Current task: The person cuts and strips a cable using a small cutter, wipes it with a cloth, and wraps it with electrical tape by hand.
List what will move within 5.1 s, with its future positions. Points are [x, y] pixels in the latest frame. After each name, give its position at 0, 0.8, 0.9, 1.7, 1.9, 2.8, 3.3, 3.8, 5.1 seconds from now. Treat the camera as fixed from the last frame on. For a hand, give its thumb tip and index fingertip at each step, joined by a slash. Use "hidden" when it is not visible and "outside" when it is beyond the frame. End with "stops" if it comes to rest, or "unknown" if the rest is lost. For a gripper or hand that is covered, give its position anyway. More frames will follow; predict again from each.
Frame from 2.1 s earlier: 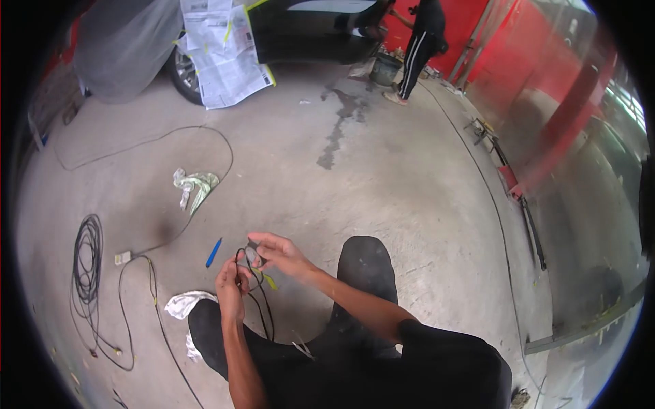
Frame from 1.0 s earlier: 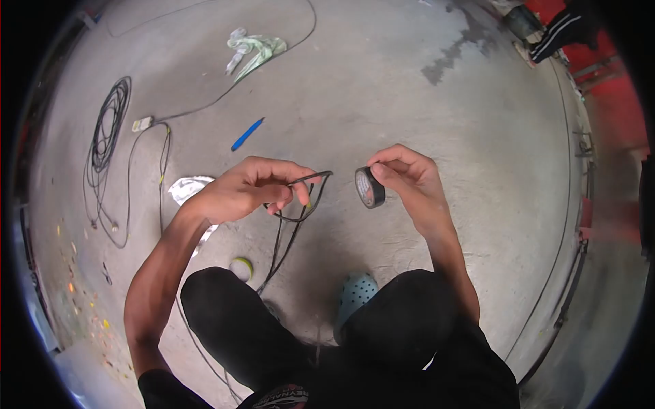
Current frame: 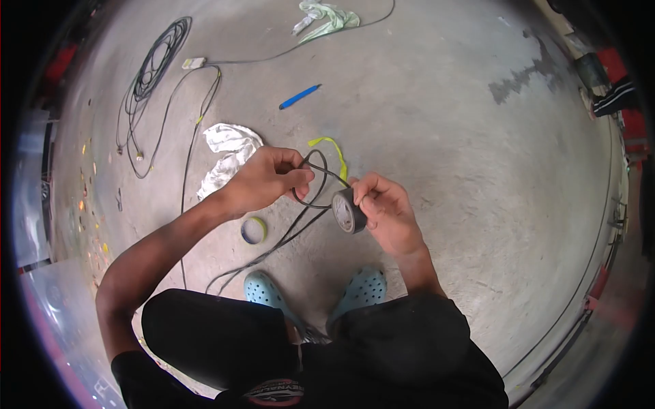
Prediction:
black electrical tape roll: [348, 211] [340, 242] [379, 229] [285, 291] [302, 301] [350, 233] [355, 236] [333, 271] [330, 281]
black cable with looped end: [318, 180] [287, 217] [289, 222] [263, 246] [280, 255] [286, 222] [290, 218] [294, 221] [286, 232]
left hand: [311, 172]/[306, 175] [267, 202]/[289, 180] [257, 200]/[283, 180] [258, 215]/[273, 211] [268, 216]/[278, 224] [268, 195]/[273, 214] [262, 194]/[269, 209] [276, 206]/[285, 211] [259, 198]/[278, 212]
right hand: [360, 203]/[354, 202] [369, 224]/[358, 224] [405, 235]/[388, 231] [293, 302]/[297, 292] [311, 296]/[316, 291] [376, 214]/[364, 223] [377, 220]/[365, 231] [338, 275]/[335, 275] [356, 275]/[345, 278]

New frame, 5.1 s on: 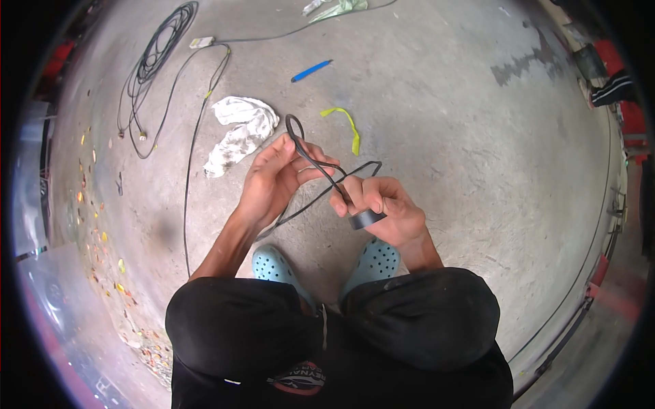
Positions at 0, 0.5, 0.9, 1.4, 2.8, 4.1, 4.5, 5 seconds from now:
black electrical tape roll: [366, 217] [389, 191] [395, 193] [427, 190] [394, 213] [345, 181] [337, 182] [330, 180]
black cable with looped end: [319, 167] [319, 169] [320, 180] [311, 172] [310, 158] [323, 178] [321, 178] [319, 174]
left hand: [289, 137]/[307, 153] [288, 142]/[297, 158] [287, 161]/[287, 182] [228, 145]/[232, 162] [262, 127]/[258, 93] [315, 169]/[328, 163] [317, 168]/[321, 160] [312, 165]/[313, 166]
right hand: [396, 204]/[381, 216] [424, 172]/[410, 181] [419, 168]/[411, 179] [449, 168]/[444, 179] [421, 192]/[409, 205] [345, 172]/[338, 160] [339, 171]/[333, 156] [332, 172]/[326, 156]

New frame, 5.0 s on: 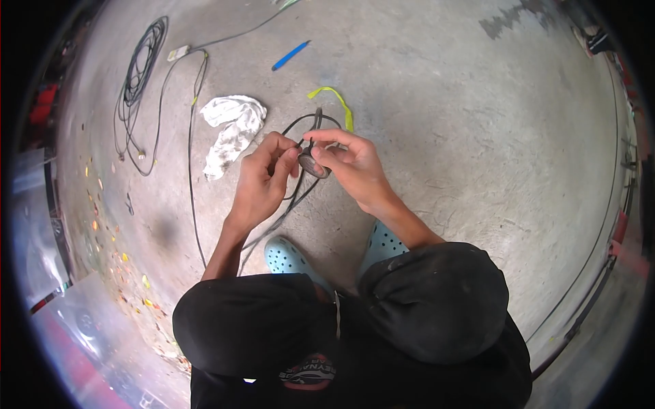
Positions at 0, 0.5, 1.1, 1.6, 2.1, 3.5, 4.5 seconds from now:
black electrical tape roll: [314, 163] [311, 165] [306, 167] [310, 165] [309, 165] [315, 149] [295, 167]
black cable with looped end: [302, 158] [304, 163] [303, 161] [306, 169] [305, 172] [320, 180] [312, 187]
left hand: [293, 151]/[295, 152] [300, 155]/[305, 155] [297, 155]/[297, 156] [295, 156]/[292, 156] [295, 158]/[294, 161] [313, 173]/[311, 172] [299, 163]/[307, 165]
right hand: [314, 154]/[305, 138] [311, 152]/[306, 140] [309, 151]/[305, 144] [317, 154]/[318, 149] [316, 166]/[317, 155] [316, 154]/[315, 155] [309, 193]/[309, 175]

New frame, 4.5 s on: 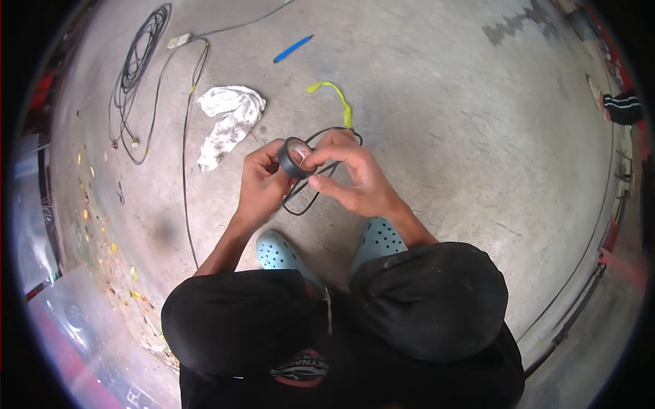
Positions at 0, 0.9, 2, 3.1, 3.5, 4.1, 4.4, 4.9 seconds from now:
black electrical tape roll: [297, 158] [325, 179] [331, 168] [288, 174] [286, 166] [286, 135] [284, 137] [300, 134]
black cable with looped end: [312, 180] [312, 150] [305, 142] [290, 138] [298, 141] [311, 144] [305, 143] [312, 157]
left hand: [300, 154]/[308, 157] [310, 156]/[313, 165] [299, 165]/[307, 140] [274, 158]/[283, 143] [277, 156]/[288, 142] [287, 159]/[300, 144] [291, 160]/[287, 154] [303, 168]/[283, 156]
right hand: [310, 185]/[311, 167] [312, 184]/[325, 186] [317, 165]/[323, 176] [290, 194]/[298, 185] [294, 181]/[296, 174] [298, 159]/[298, 154] [296, 161]/[296, 154] [313, 153]/[330, 145]

